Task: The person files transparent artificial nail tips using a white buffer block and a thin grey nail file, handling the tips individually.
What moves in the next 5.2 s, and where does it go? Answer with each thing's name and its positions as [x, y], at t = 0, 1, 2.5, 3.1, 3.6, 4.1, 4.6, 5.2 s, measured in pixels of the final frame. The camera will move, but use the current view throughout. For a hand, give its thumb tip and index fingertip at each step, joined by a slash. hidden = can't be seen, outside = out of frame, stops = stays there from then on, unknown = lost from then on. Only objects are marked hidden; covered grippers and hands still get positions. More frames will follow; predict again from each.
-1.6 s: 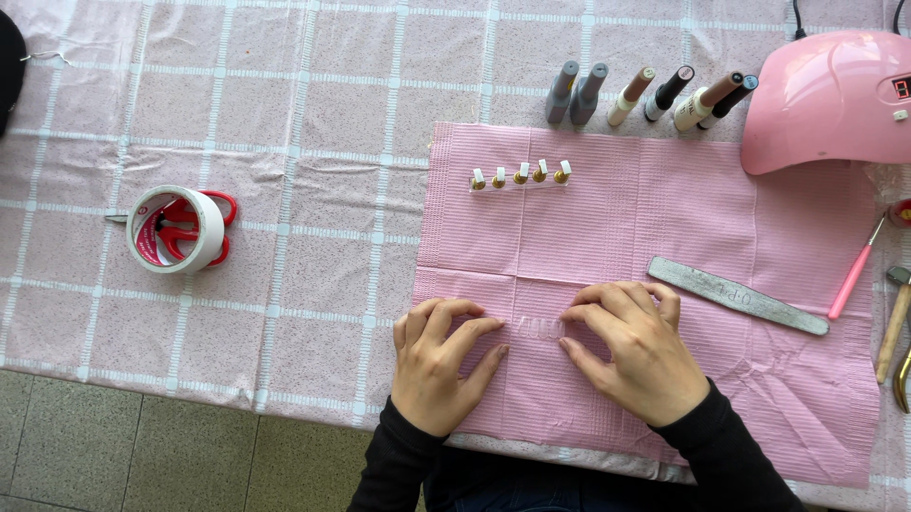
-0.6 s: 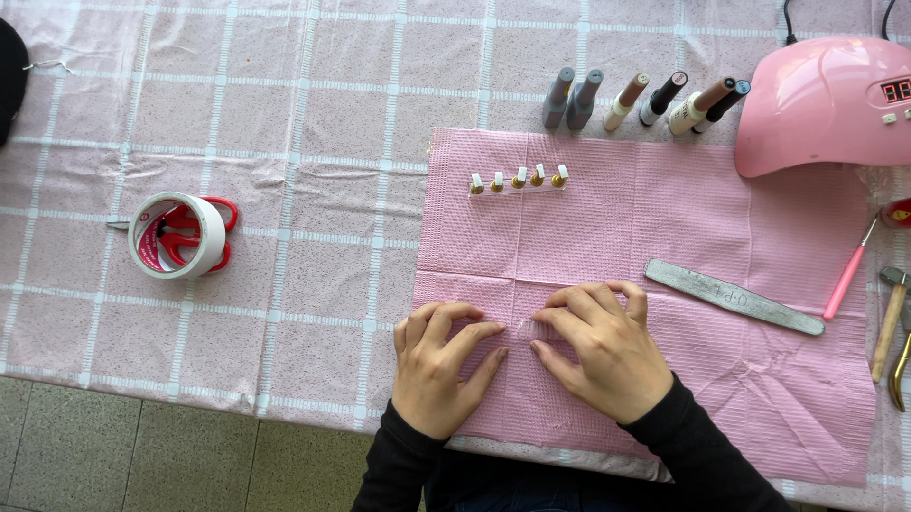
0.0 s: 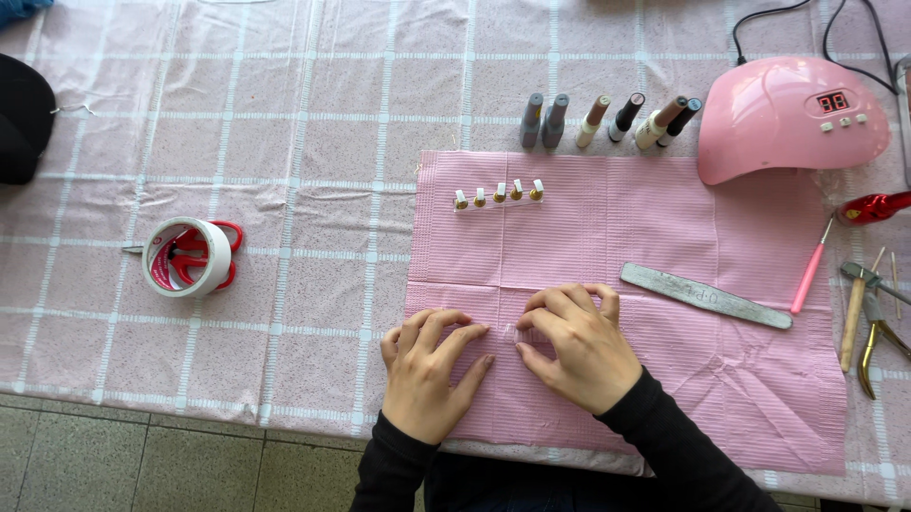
grey nail file: [706, 296] [706, 296] [651, 287] [649, 285] [664, 278] [654, 280] stops
transparent artificial nail tip: [510, 333] [611, 397] hidden hidden [640, 285] [631, 278] [633, 281] [640, 285]
left hand: [492, 357]/[484, 330] [600, 402]/[603, 390] [639, 294]/[644, 284] [644, 298]/[644, 288] [633, 285]/[627, 291] [627, 280]/[622, 281] [626, 282]/[622, 284] [635, 290]/[630, 288]
right hand: [518, 342]/[524, 333] [609, 400]/[612, 402] [691, 295]/[663, 275] [690, 293]/[663, 272] [711, 286]/[684, 265] [698, 291]/[674, 271] [696, 291]/[671, 271] [697, 298]/[673, 276]

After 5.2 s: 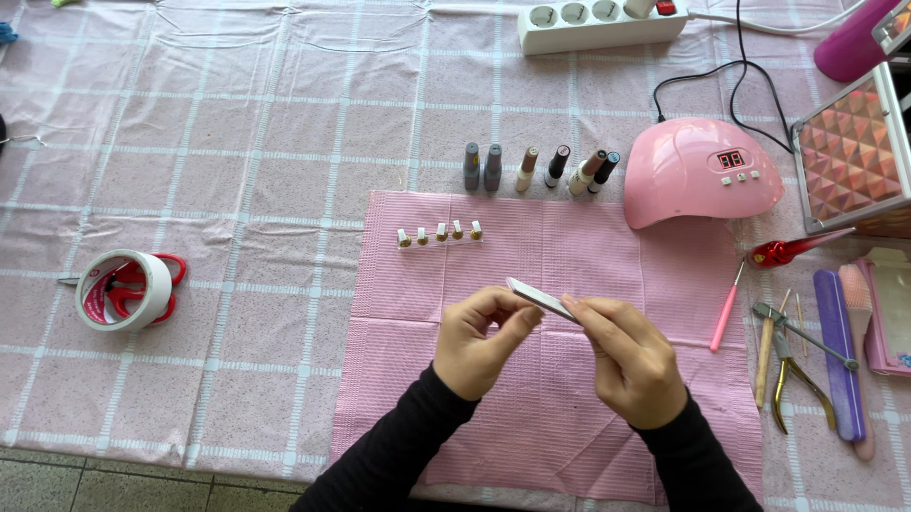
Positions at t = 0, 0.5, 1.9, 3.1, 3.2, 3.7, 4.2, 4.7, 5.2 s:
grey nail file: [564, 309] [569, 309] [568, 304] [615, 320] [633, 322] [652, 352] [627, 358] [593, 343] [598, 341]
transparent artificial nail tip: [541, 310] [542, 311] [537, 309] [554, 326] [556, 338] [582, 345] [568, 338] [561, 335] [560, 337]
left hand: [539, 314]/[537, 313] [540, 315]/[538, 316] [535, 314]/[535, 320] [551, 331]/[550, 335] [551, 342]/[553, 353] [576, 347]/[577, 363] [565, 339]/[563, 338] [560, 342]/[555, 336] [552, 335]/[554, 340]
right hand: [593, 323]/[570, 302] [602, 320]/[577, 302] [600, 317]/[574, 293] [640, 331]/[580, 295] [641, 336]/[592, 301] [589, 346]/[590, 343] [571, 345]/[575, 337] [599, 345]/[599, 321] [604, 339]/[610, 323]

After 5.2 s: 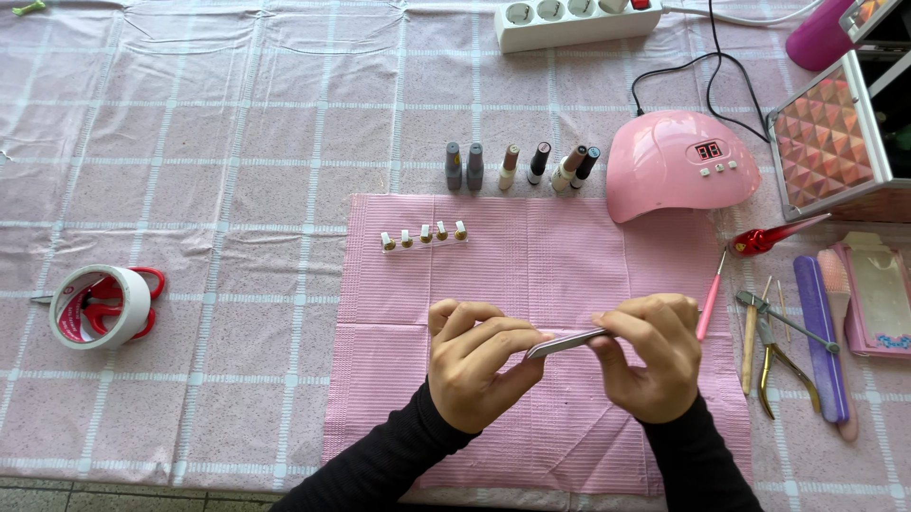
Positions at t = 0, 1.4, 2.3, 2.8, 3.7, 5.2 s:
grey nail file: [588, 338] [620, 347] [635, 337] [632, 336] [620, 344] [618, 340]
transparent artificial nail tip: [549, 337] [555, 340] [553, 349] [555, 353] [560, 335] [568, 340]
right hand: [594, 336]/[599, 320] [629, 346]/[630, 328] [657, 330]/[661, 319] [649, 333]/[654, 321] [623, 338]/[628, 329] [620, 334]/[628, 330]

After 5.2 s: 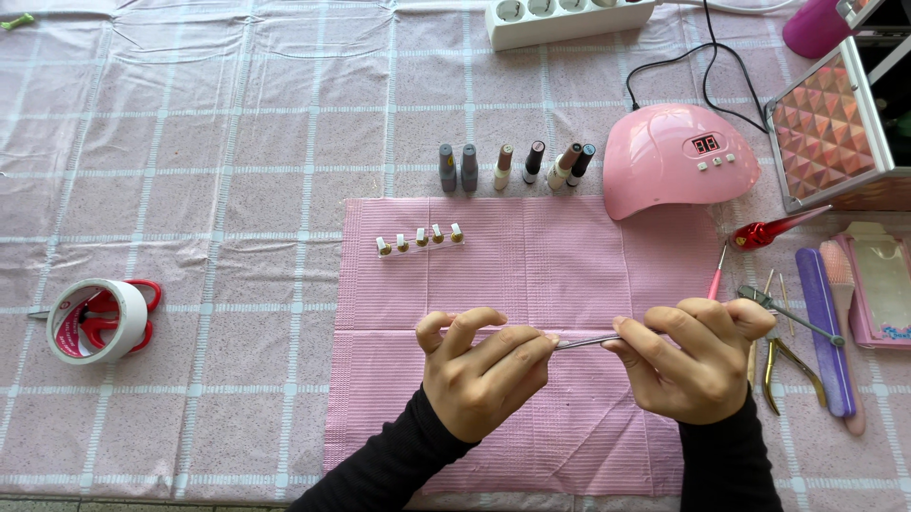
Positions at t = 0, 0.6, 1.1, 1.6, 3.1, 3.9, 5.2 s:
grey nail file: [609, 338] [628, 322] [613, 324] [612, 323] [618, 323] [617, 324] [605, 369]
transparent artificial nail tip: [558, 340] [510, 315] [435, 364] hidden hidden hidden hidden
transparent artificial nail tip: hidden hidden hidden hidden [452, 373] [463, 375] [548, 346]
left hand: [545, 334]/[548, 346] [497, 310]/[497, 324] [432, 360]/[434, 372] [440, 375]/[437, 382] [458, 384]/[441, 370] [464, 385]/[450, 371] [547, 351]/[545, 348]
right hand: [611, 332]/[619, 328] [628, 315]/[641, 311] [615, 314]/[629, 311] [614, 312]/[626, 306] [619, 316]/[633, 305] [618, 320]/[630, 309] [550, 346]/[554, 341]

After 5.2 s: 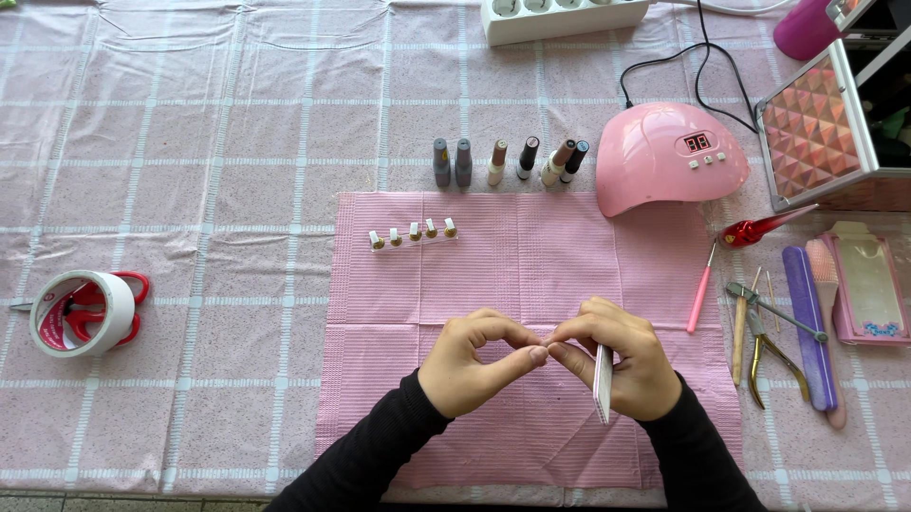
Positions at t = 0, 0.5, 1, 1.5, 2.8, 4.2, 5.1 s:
grey nail file: [604, 373] [578, 324] [546, 322] [545, 323] [578, 308] [575, 315] [600, 332]
transparent artificial nail tip: [547, 350] [538, 333] [512, 317] [513, 319] [493, 305] [507, 312] [515, 323]
left hand: [546, 355]/[543, 352] [536, 338]/[529, 348] [509, 318]/[510, 326] [514, 323]/[516, 326] [490, 310]/[494, 319] [503, 319]/[502, 332] [511, 329]/[512, 337]
right hand: [548, 350]/[553, 345] [573, 340]/[562, 306] [559, 336]/[542, 302] [555, 336]/[538, 302] [587, 319]/[571, 287] [585, 328]/[571, 294] [600, 361]/[590, 293]

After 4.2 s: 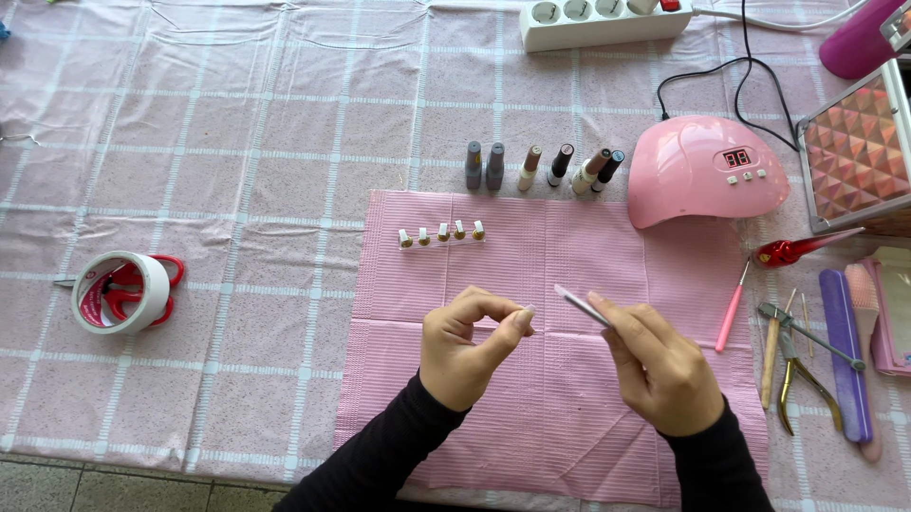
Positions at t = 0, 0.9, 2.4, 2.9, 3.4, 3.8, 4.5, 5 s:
grey nail file: [599, 317] [625, 334] [582, 337] [581, 338] [611, 324] [596, 333] [606, 316] [618, 315]
transparent artificial nail tip: [531, 309] [538, 321] [551, 345] [552, 344] [557, 338] [548, 332] [543, 329] [449, 374]
left hand: [527, 316]/[525, 329] [534, 326]/[534, 335] [554, 342]/[548, 354] [552, 344]/[558, 350] [551, 340]/[556, 344] [544, 333]/[556, 342] [540, 331]/[549, 332] [440, 373]/[441, 383]
right hand: [608, 331]/[596, 295] [624, 363]/[615, 295] [588, 341]/[593, 321] [589, 342]/[597, 324] [617, 329]/[627, 316] [603, 341]/[615, 326] [616, 323]/[626, 311] [619, 317]/[632, 311]

